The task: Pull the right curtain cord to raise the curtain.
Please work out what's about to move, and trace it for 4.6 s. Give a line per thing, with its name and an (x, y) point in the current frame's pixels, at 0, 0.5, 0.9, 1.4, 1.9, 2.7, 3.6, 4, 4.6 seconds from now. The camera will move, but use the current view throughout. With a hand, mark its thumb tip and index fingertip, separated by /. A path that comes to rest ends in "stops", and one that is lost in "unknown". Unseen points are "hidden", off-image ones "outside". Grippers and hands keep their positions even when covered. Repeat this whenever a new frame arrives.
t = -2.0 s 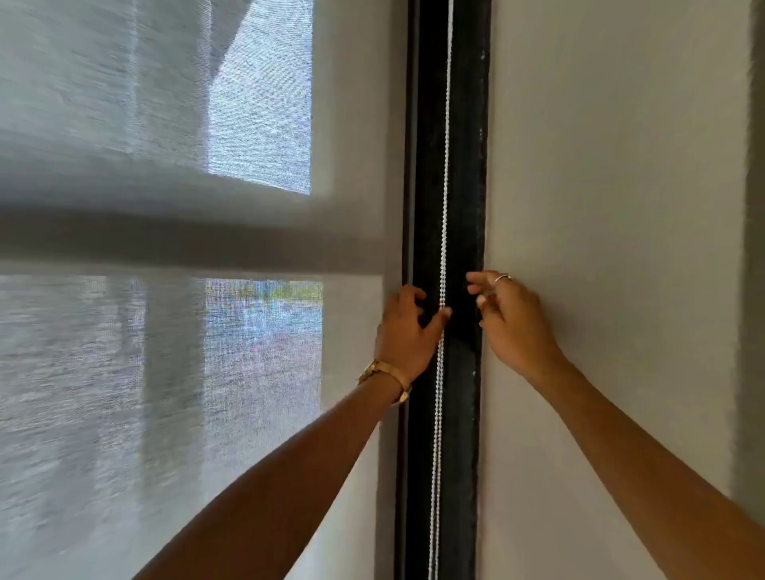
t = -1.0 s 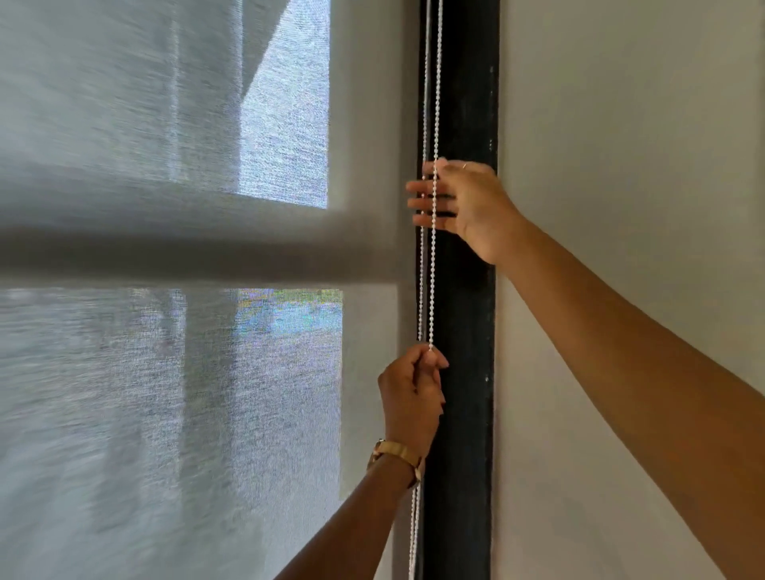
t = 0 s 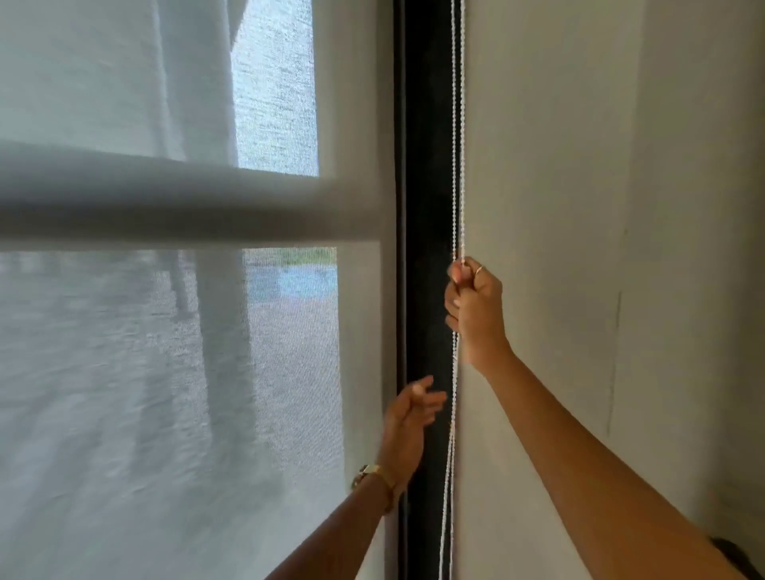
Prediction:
white beaded cord loop: (459, 287) (407, 319) (390, 281) (412, 281) (417, 277) (400, 307) (418, 314) (417, 299) (412, 282)
gray mesh roller blind: (197, 287) (120, 298) (101, 286) (145, 293) (144, 287) (154, 281) (169, 301) (137, 283) (151, 249)
left hand: (431, 390)/(447, 393) (399, 169)/(437, 172) (386, 220)/(400, 237) (403, 381)/(409, 404) (381, 273)/(406, 281) (403, 223)/(412, 227) (415, 379)/(422, 392) (419, 399)/(435, 403) (405, 132)/(438, 137)
right hand: (460, 282)/(453, 288) (402, 396)/(394, 413) (448, 235)/(412, 245) (415, 104)/(389, 114) (418, 214)/(403, 217) (416, 377)/(392, 391) (414, 189)/(402, 196) (424, 203)/(419, 240) (413, 312)/(410, 350)

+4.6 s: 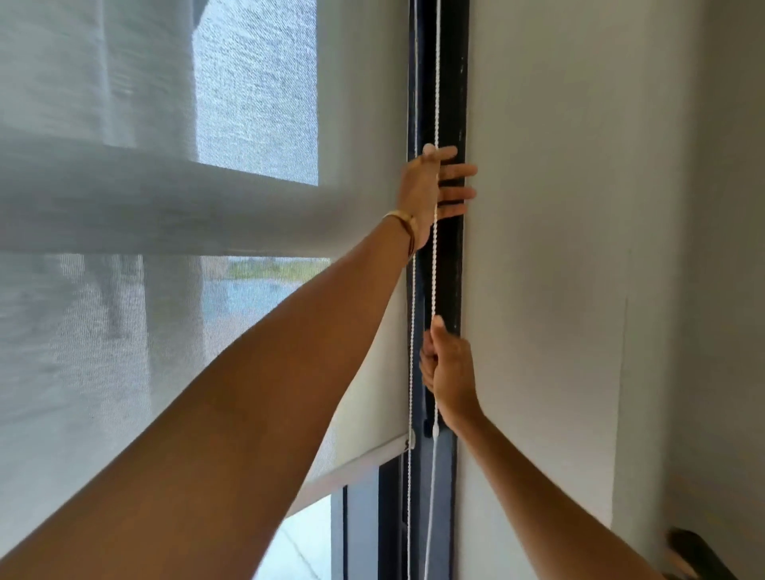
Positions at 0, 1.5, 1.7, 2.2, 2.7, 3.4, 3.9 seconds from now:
white beaded cord loop: (434, 293) (438, 282) (447, 285) (450, 290) (450, 287) (462, 310) (435, 308)
gray mesh roller blind: (203, 251) (202, 164) (207, 166) (206, 165) (202, 133) (217, 105) (214, 120)
left hand: (432, 148)/(458, 156) (416, 411)/(434, 419) (418, 398)/(438, 392) (418, 205)/(442, 209) (432, 172)/(455, 181) (455, 230)/(480, 236) (425, 238)/(449, 239)
right hand: (434, 323)/(433, 361) (449, 226)/(434, 216) (457, 233)/(442, 218) (447, 231)/(440, 223) (443, 300)/(430, 295) (458, 361)/(449, 362) (438, 341)/(423, 355)

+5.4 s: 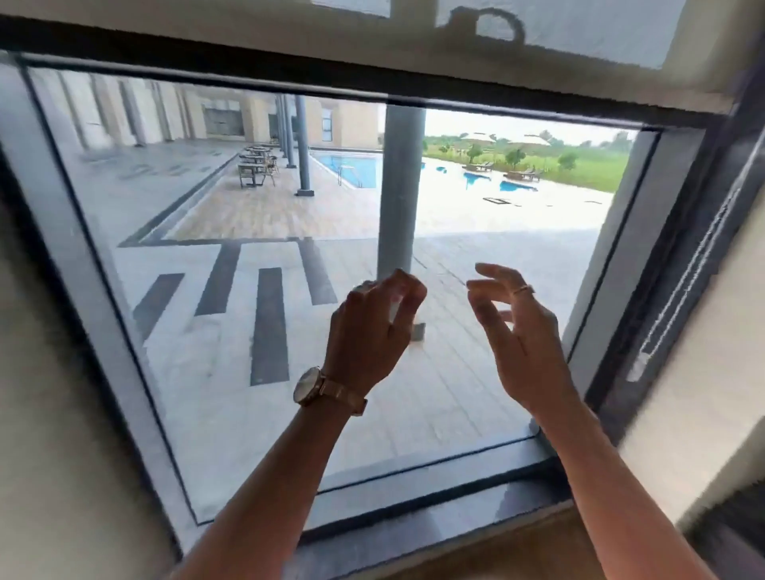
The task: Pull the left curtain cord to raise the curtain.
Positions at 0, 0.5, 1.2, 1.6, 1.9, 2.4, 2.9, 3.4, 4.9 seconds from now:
left hand: (419, 287)/(420, 290) outside unknown
right hand: (477, 292)/(473, 270) outside unknown

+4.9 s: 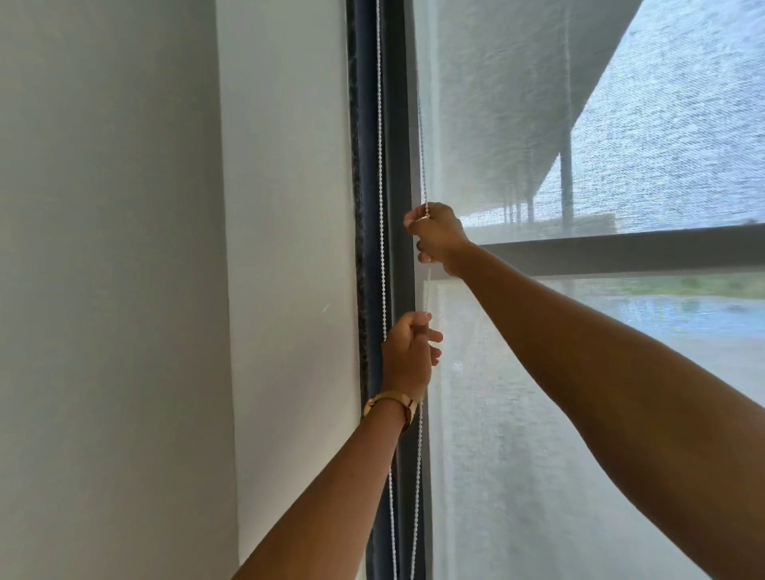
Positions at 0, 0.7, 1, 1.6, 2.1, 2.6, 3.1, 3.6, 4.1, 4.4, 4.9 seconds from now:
white beaded cord loop: (428, 287) (415, 305) (387, 298) (414, 310) (428, 334) (414, 337) (403, 338) (415, 347) (421, 351) (428, 344) (407, 352)
gray mesh roller blind: (592, 281) (592, 281) (592, 281) (590, 300) (591, 337) (576, 331) (545, 334) (553, 310) (544, 349) (552, 349) (560, 347)
left hand: (420, 318)/(435, 317) (398, 290)/(378, 256) (389, 259)/(388, 253) (420, 333)/(439, 353) (437, 428)/(452, 450) (412, 208)/(424, 219) (400, 297)/(416, 312) (415, 398)/(427, 419) (404, 391)/(431, 392) (397, 287)/(419, 291) (399, 261)/(413, 272)
right hand: (410, 221)/(406, 223) (384, 247)/(374, 253) (395, 241)/(394, 240) (421, 168)/(397, 180) (433, 263)/(419, 268) (419, 391)/(411, 393) (435, 339)/(399, 353) (409, 199)/(388, 210) (426, 277)/(410, 291) (425, 342)/(418, 358) (412, 377)/(399, 396)

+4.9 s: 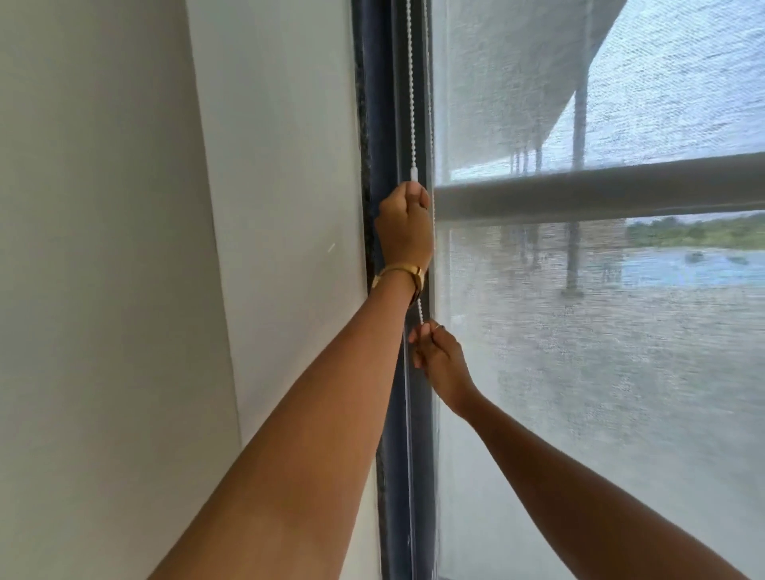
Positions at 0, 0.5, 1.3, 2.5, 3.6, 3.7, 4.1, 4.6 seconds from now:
white beaded cord loop: (420, 299) (432, 277) (456, 294) (422, 262) (434, 291) (437, 289) (441, 278) (434, 270)
gray mesh roller blind: (600, 287) (613, 276) (608, 265) (580, 233) (590, 189) (593, 186) (608, 177) (615, 145)
left hand: (411, 197)/(428, 209) (429, 288)/(448, 307) (415, 320)/(433, 310) (417, 214)/(437, 229) (435, 358)/(447, 380) (436, 361)/(450, 381) (391, 210)/(419, 218) (426, 84)/(453, 107)
right hand: (423, 326)/(410, 345) (435, 146)/(398, 167) (451, 167)/(436, 182) (420, 330)/(401, 328) (436, 236)/(424, 251) (440, 241)/(427, 258) (443, 258)/(432, 265) (435, 324)/(432, 341)

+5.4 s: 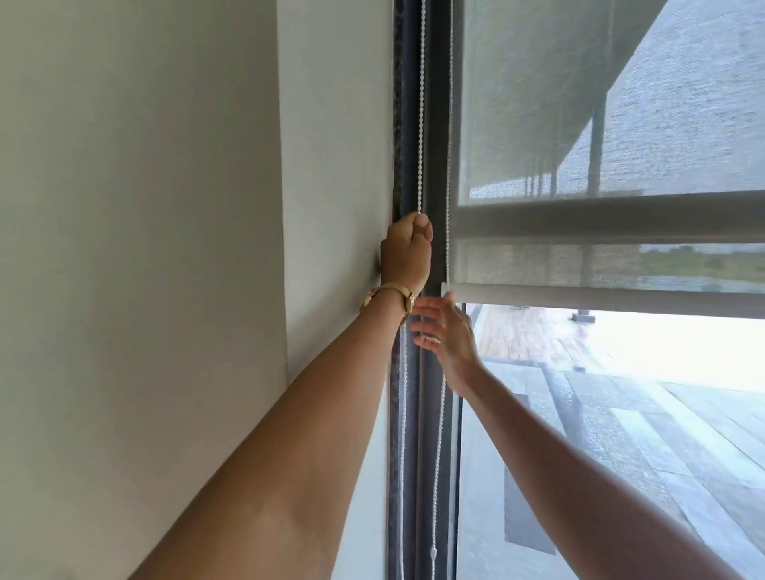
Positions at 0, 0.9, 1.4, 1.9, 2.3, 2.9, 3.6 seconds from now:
white beaded cord loop: (412, 275) (440, 287) (441, 280) (443, 280) (442, 275) (442, 279) (441, 294)
gray mesh roller blind: (610, 157) (597, 130) (603, 120) (612, 114) (618, 105) (621, 103) (631, 111)
left hand: (415, 231)/(428, 244) (436, 346)/(448, 355) (434, 354)/(444, 357) (437, 359)/(447, 365) (435, 362)/(446, 365) (434, 371)/(445, 374) (435, 353)/(447, 367)
right hand: (444, 291)/(412, 307) (449, 181)/(426, 184) (449, 205)/(432, 198) (450, 218)/(435, 209) (449, 219)/(435, 207) (448, 229)/(435, 217) (454, 223)/(431, 215)

